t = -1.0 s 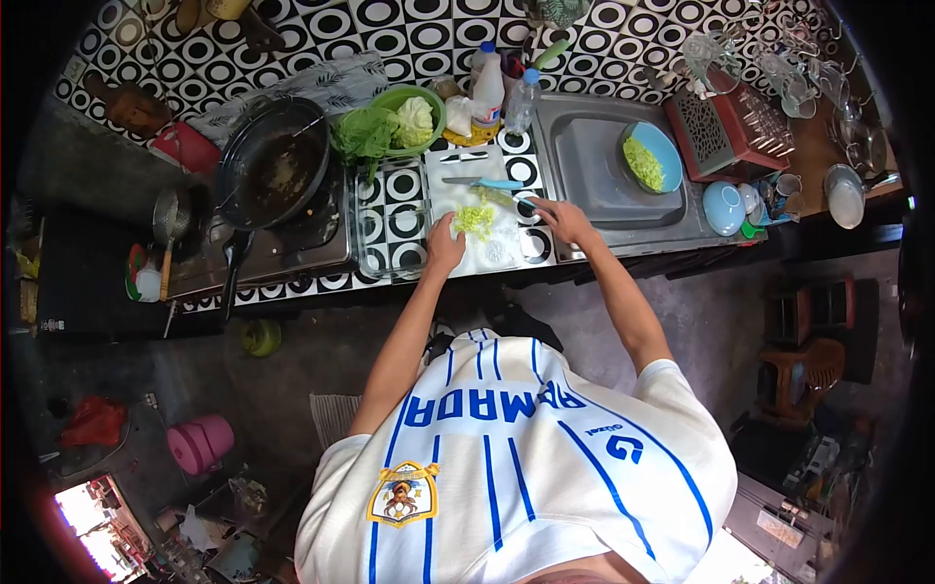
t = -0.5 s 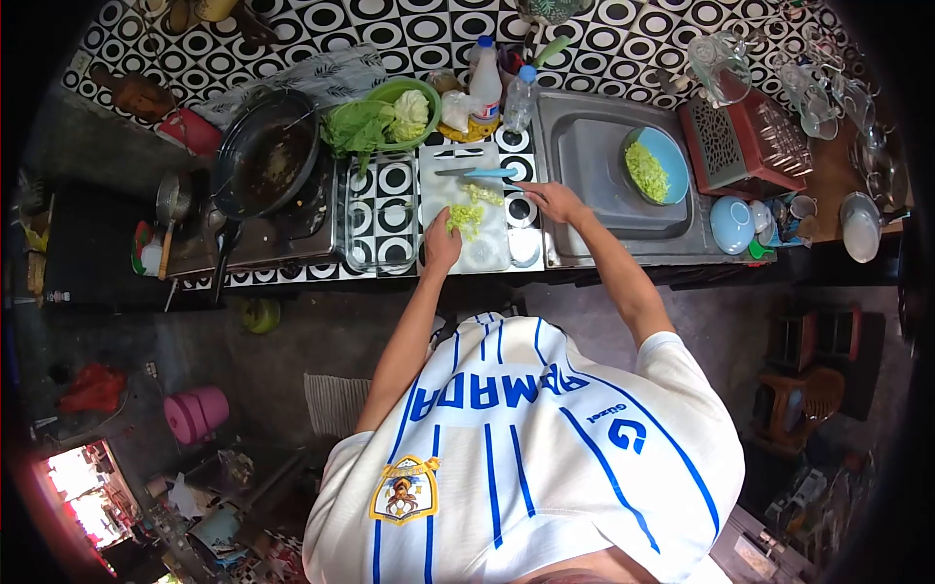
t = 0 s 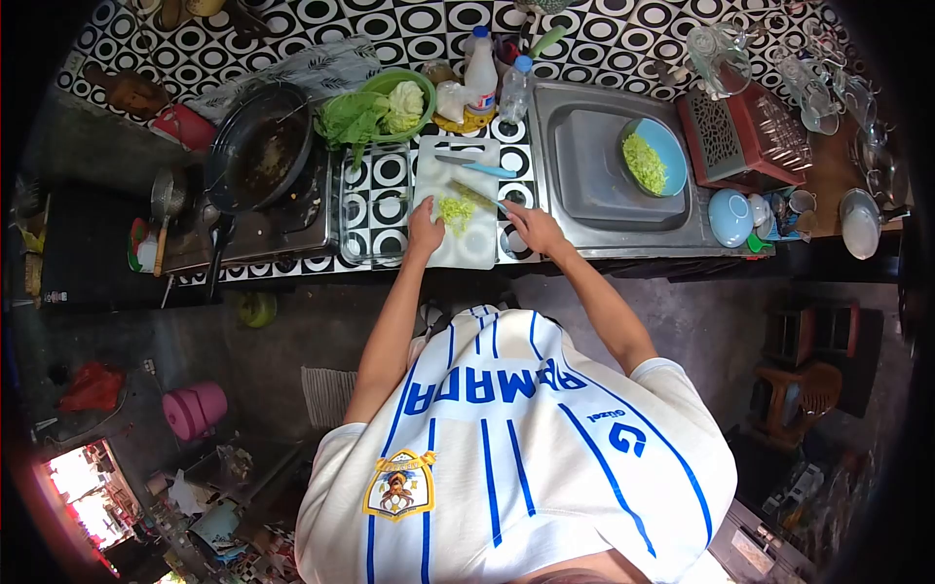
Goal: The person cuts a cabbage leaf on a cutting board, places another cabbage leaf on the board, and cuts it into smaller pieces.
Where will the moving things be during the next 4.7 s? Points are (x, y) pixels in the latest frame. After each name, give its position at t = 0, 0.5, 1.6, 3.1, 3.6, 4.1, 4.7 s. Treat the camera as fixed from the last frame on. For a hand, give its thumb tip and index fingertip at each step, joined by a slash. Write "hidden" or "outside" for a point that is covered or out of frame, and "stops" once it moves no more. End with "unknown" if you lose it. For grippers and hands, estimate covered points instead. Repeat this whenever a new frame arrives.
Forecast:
kitchen knife with light blue handle: (485, 199) (485, 201) (492, 210) (485, 209) (474, 200) (456, 208) (458, 200)
left hand: (440, 219)/(432, 195) (448, 240)/(434, 201) (446, 234)/(426, 201) (457, 230)/(458, 227) (451, 231)/(452, 228) (438, 237)/(437, 235) (437, 228)/(436, 226)
right hand: (511, 216)/(503, 202) (508, 224)/(504, 210) (521, 221)/(516, 211) (511, 200)/(500, 197) (492, 191)/(486, 189) (473, 193)/(466, 190) (477, 188)/(464, 186)

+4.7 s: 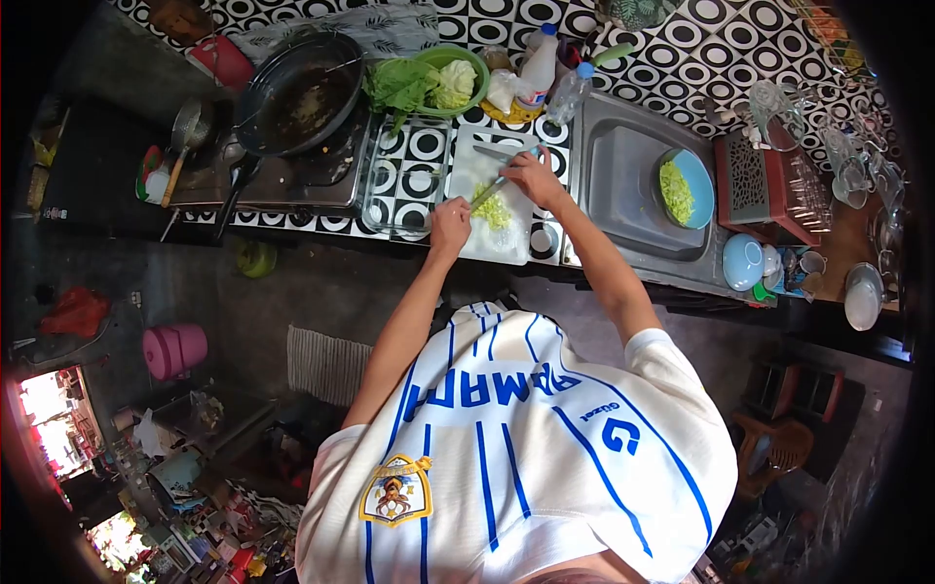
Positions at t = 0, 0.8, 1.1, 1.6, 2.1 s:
kitchen knife with light blue handle: (492, 188) (498, 194) (498, 191) (497, 201) (507, 205)
right hand: (514, 180)/(502, 175) (527, 191)/(510, 182) (522, 185)/(510, 178) (527, 197)/(512, 189) (533, 203)/(522, 194)

